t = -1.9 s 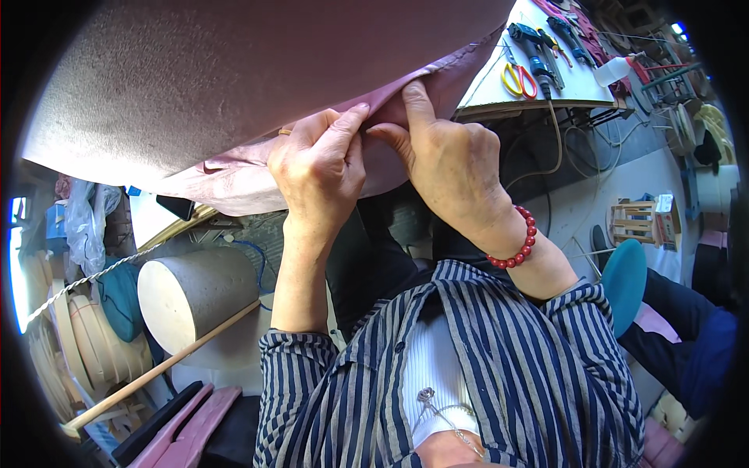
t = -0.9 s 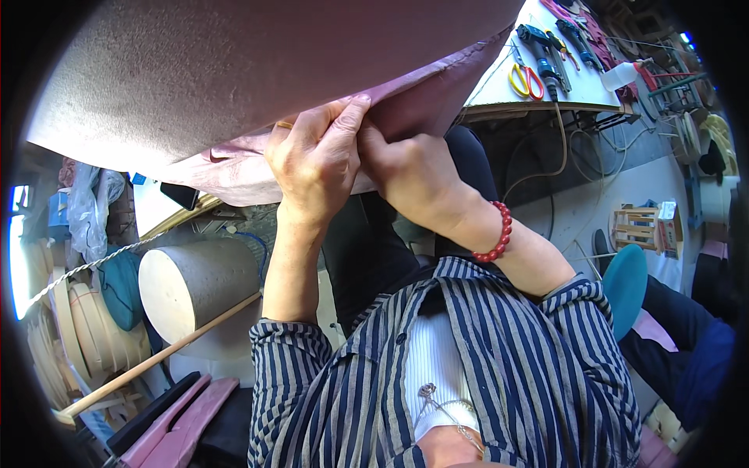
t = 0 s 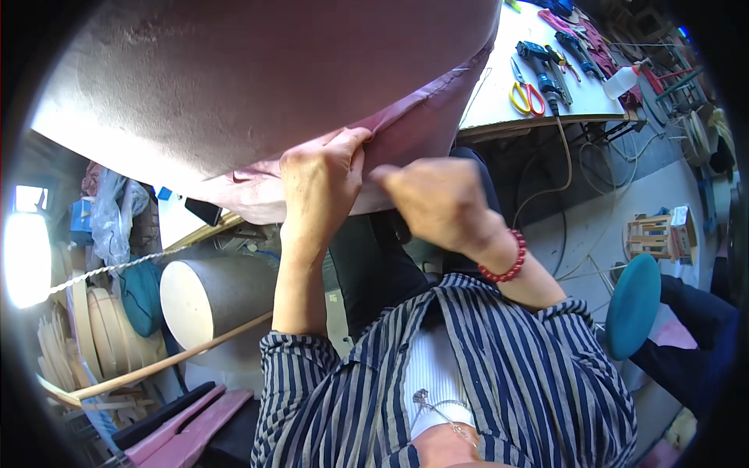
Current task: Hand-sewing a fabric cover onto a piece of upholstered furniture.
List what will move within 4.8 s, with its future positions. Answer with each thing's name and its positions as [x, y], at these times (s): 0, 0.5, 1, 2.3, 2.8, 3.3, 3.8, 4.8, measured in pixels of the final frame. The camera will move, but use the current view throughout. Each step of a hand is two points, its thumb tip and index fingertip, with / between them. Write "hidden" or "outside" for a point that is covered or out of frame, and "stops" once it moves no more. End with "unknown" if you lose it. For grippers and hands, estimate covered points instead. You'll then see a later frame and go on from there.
pink fabric cover: [372, 158] [371, 165] [287, 186] [298, 183] [307, 182] [310, 180] stops
left hand: [356, 145]/[363, 131] [353, 145]/[357, 132] [352, 149]/[357, 130] [360, 167]/[362, 127] [392, 163]/[381, 110] [387, 153]/[366, 109] [384, 153]/[379, 106] [379, 155]/[388, 105]
right hand: [394, 187]/[381, 178] [410, 120]/[398, 104] [411, 121]/[399, 103] [413, 115]/[398, 101] [443, 101]/[433, 94] [433, 104]/[415, 90] [429, 99]/[404, 86] [452, 105]/[429, 92]

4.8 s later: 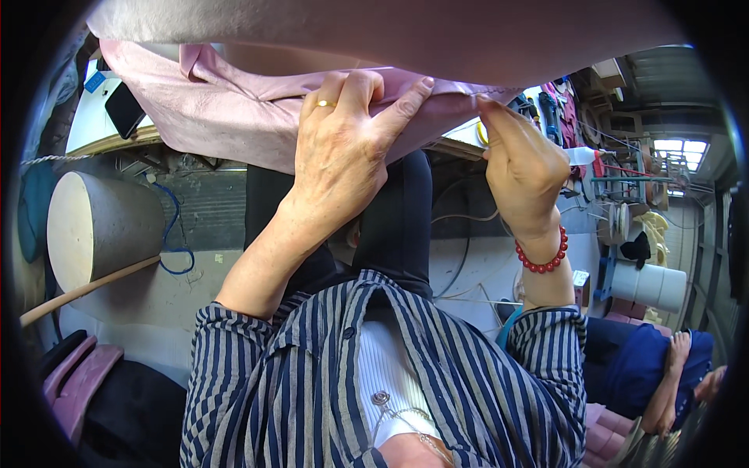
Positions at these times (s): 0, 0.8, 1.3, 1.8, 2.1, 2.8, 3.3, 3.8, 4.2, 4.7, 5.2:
sewing needle with thread: hidden hidden [573, 169] [506, 166] [447, 119] [444, 115] [422, 162] [459, 96] stops
right hand: [485, 121]/[478, 98] [523, 106]/[520, 93] [585, 173]/[583, 161] [500, 174]/[504, 168] [435, 118]/[443, 121] [439, 115]/[437, 120] [431, 159]/[428, 163] [484, 106]/[485, 97] [484, 107]/[475, 91] [484, 105]/[473, 89] [472, 109]/[476, 93]

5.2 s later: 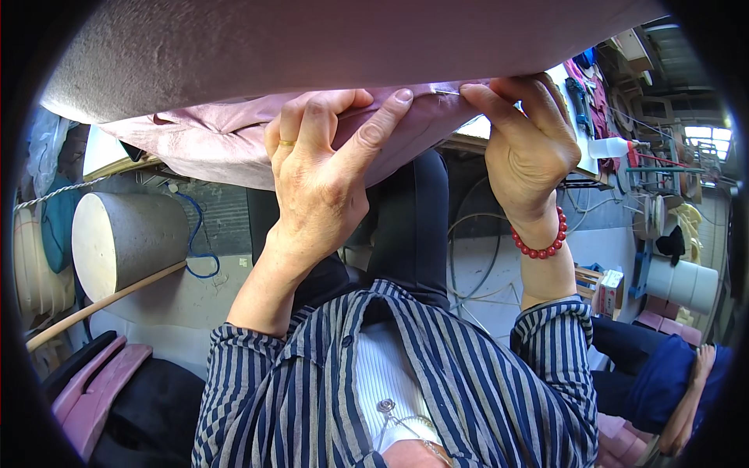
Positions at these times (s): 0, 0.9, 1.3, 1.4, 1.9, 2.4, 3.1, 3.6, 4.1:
sewing needle with thread: [449, 92] [430, 94] [426, 85] [423, 83] [405, 79] [362, 125] [521, 298] [477, 331] [490, 317]
left hand: [362, 143]/[407, 97] [364, 144]/[402, 103] [370, 140]/[393, 99] [373, 140]/[394, 99] [376, 137]/[393, 99] [380, 141]/[391, 109] [409, 135]/[385, 97] [425, 151]/[385, 100] [407, 136]/[385, 96]
right hand: [473, 108]/[472, 89] [467, 108]/[462, 93] [464, 98]/[452, 87] [463, 96]/[450, 82] [442, 105]/[438, 95] [388, 138]/[375, 115] [520, 309]/[510, 309] [471, 332]/[472, 334] [483, 323]/[484, 323]

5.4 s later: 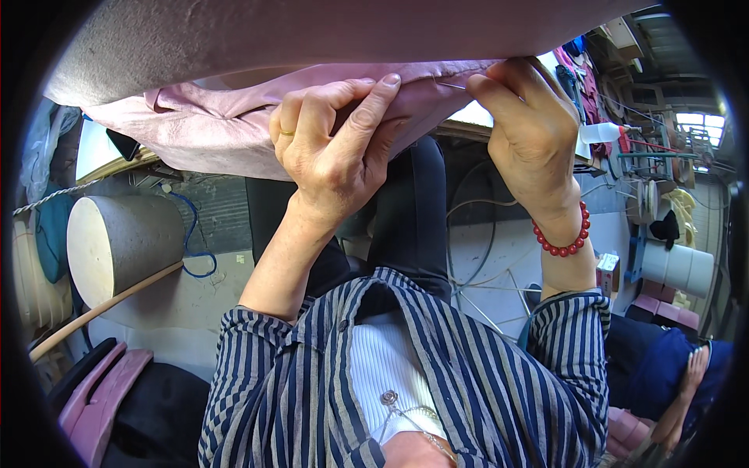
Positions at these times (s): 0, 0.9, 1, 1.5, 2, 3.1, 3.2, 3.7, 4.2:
sewing needle with thread: [453, 85] [405, 71] [405, 80] [368, 115] [526, 273] [444, 84] [434, 79] stops
left hand: [402, 113]/[396, 78] [402, 115]/[396, 85] [398, 117]/[391, 88] [409, 118]/[371, 105] [422, 112]/[377, 82] [411, 112]/[385, 77] [410, 111]/[384, 79] [414, 115]/[391, 81] [414, 118]/[397, 82]
right hand: [482, 99]/[477, 93] [441, 81]/[453, 71] [442, 98]/[455, 82] [414, 122]/[405, 104] [523, 281]/[512, 280] [475, 102]/[465, 81] [472, 91]/[456, 72] [468, 96]/[459, 76] [464, 94]/[457, 74]

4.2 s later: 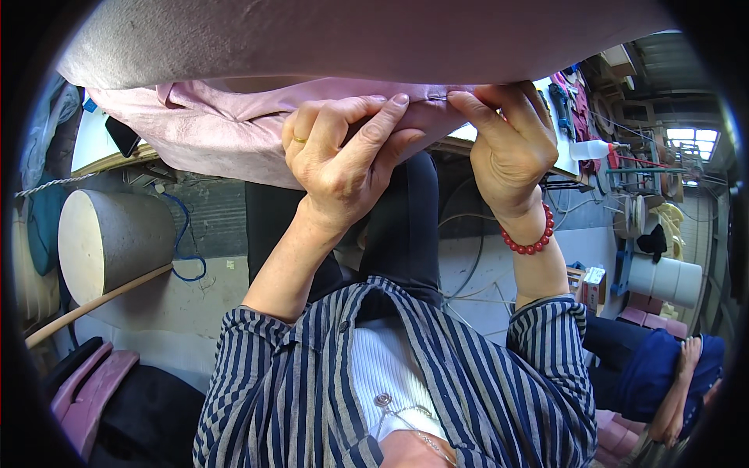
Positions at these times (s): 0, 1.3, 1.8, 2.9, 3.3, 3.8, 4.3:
sewing needle with thread: [438, 98] [399, 89] [363, 118] [471, 331] [493, 208] [445, 106] [438, 105]
left hand: [416, 133]/[403, 98] [407, 127]/[375, 125] [391, 130]/[367, 134] [402, 127]/[370, 126] [395, 123]/[390, 98] [394, 124]/[388, 99] [401, 124]/[377, 105]
right hand: [464, 112]/[460, 93] [429, 113]/[428, 83] [386, 135]/[372, 134] [467, 330]/[468, 332] [499, 207]/[497, 210] [468, 112]/[463, 105] [456, 104]/[458, 105]

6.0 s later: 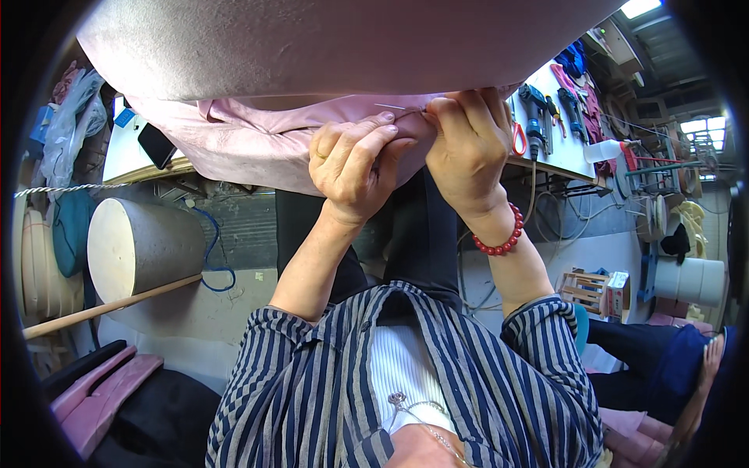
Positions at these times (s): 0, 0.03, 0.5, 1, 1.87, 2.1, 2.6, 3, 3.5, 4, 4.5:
pink fabric cover: [300, 143] [301, 142] [281, 152] [264, 141] [251, 158] [289, 131] [300, 141] [306, 137] [298, 144] [295, 143] [366, 145]
sewing needle with thread: [397, 108] [398, 107] [391, 115] [402, 163] [419, 257] [452, 288] [495, 320] [489, 218] [445, 145] [461, 137] [455, 128]
left hand: [408, 133]/[393, 129] [409, 134]/[393, 129] [396, 135]/[389, 135] [416, 144]/[392, 132] [391, 119]/[361, 121] [412, 118]/[367, 114] [408, 141]/[367, 122] [386, 133]/[367, 121] [381, 144]/[361, 158] [408, 153]/[411, 148] [364, 134]/[351, 142]
right hand: [433, 115]/[434, 107] [434, 114]/[435, 107] [407, 122]/[408, 126] [380, 135]/[373, 134] [447, 258]/[445, 274] [451, 289]/[450, 298] [492, 320]/[492, 321] [491, 223]/[490, 219] [458, 136]/[458, 140] [459, 127]/[460, 137] [458, 117]/[456, 127]

